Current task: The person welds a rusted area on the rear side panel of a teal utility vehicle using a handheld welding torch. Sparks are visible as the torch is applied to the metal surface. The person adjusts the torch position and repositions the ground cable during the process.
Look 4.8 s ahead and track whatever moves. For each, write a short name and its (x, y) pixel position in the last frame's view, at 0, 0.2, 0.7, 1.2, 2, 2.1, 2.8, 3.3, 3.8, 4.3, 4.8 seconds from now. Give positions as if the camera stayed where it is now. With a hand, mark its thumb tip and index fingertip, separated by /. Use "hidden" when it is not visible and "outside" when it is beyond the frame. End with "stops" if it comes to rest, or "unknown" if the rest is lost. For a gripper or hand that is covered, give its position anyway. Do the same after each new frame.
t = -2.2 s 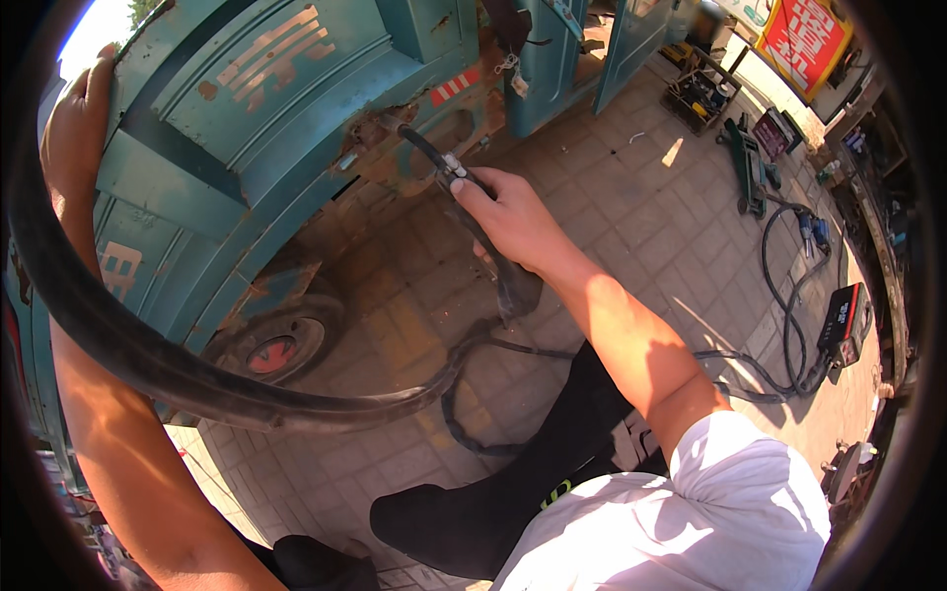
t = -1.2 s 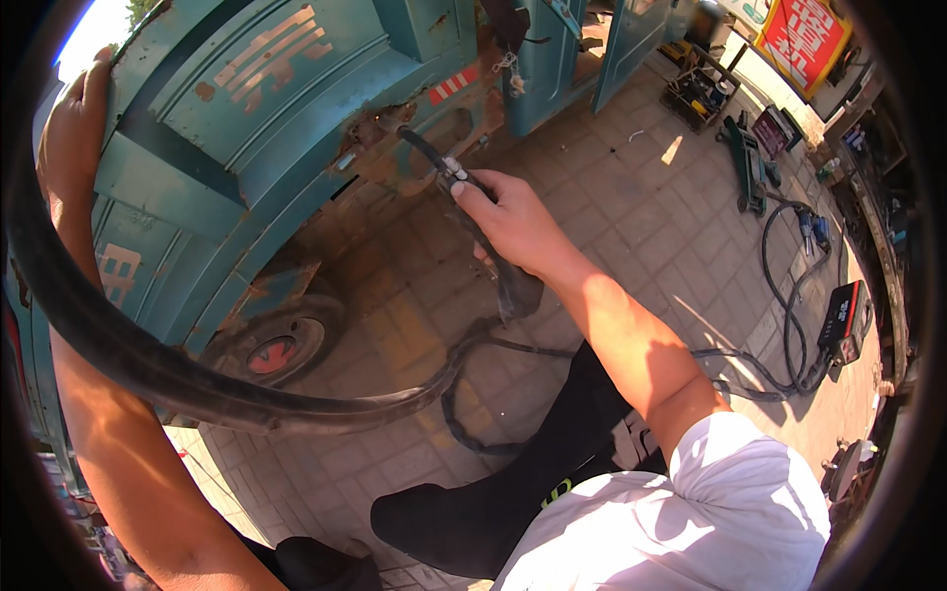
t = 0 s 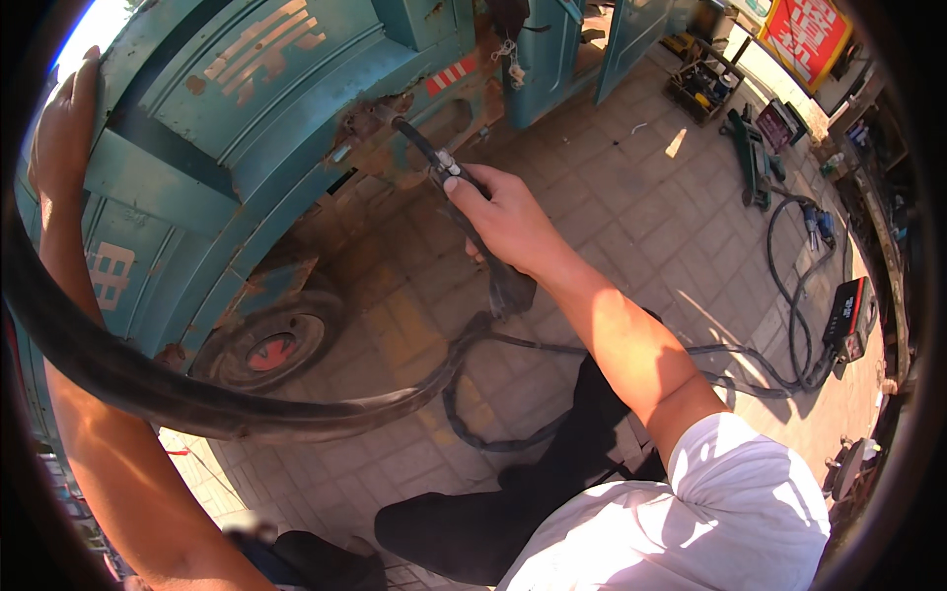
black handheld welding torch: (469, 220) (470, 224) (465, 238) (450, 250) (458, 229) stops
right hand: (446, 183)/(440, 187) (448, 186)/(440, 194) (455, 197)/(449, 235) (448, 221)/(436, 261) (445, 184)/(436, 238) (442, 183)/(432, 236) (440, 179)/(430, 230) stops

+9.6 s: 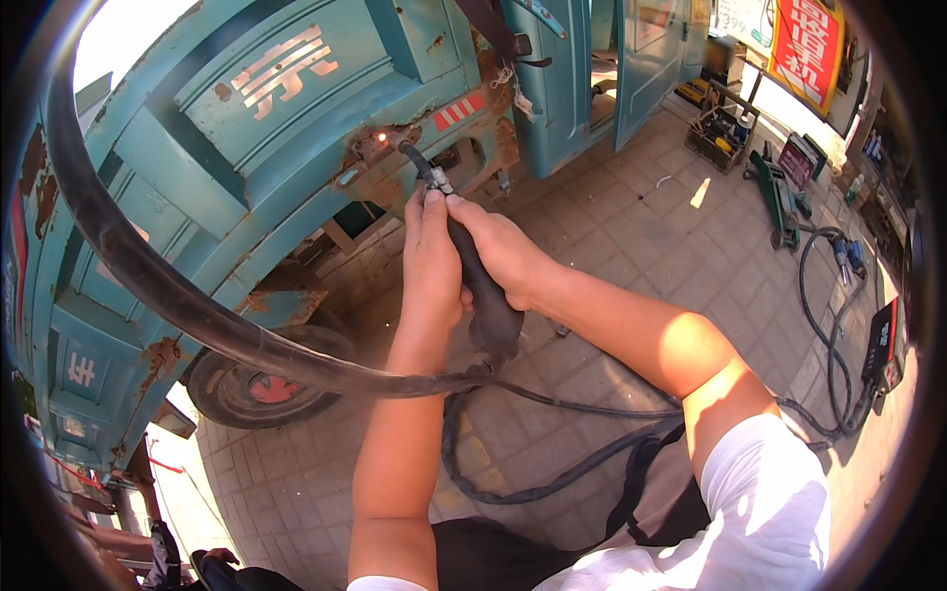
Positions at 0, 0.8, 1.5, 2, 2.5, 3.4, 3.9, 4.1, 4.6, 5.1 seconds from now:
black handheld welding torch: (465, 248) (471, 248) (477, 213) (486, 210) (484, 258) (473, 239) stops
left hand: (425, 190)/(445, 187) (432, 188)/(450, 187) (444, 184)/(480, 184) (443, 182)/(467, 184) (458, 188)/(468, 210) (455, 201)/(422, 182) stops
right hand: (452, 192)/(446, 257) (458, 191)/(449, 254) (487, 181)/(462, 191) (494, 191)/(475, 191) (462, 206)/(465, 225) (437, 211)/(445, 206) stops

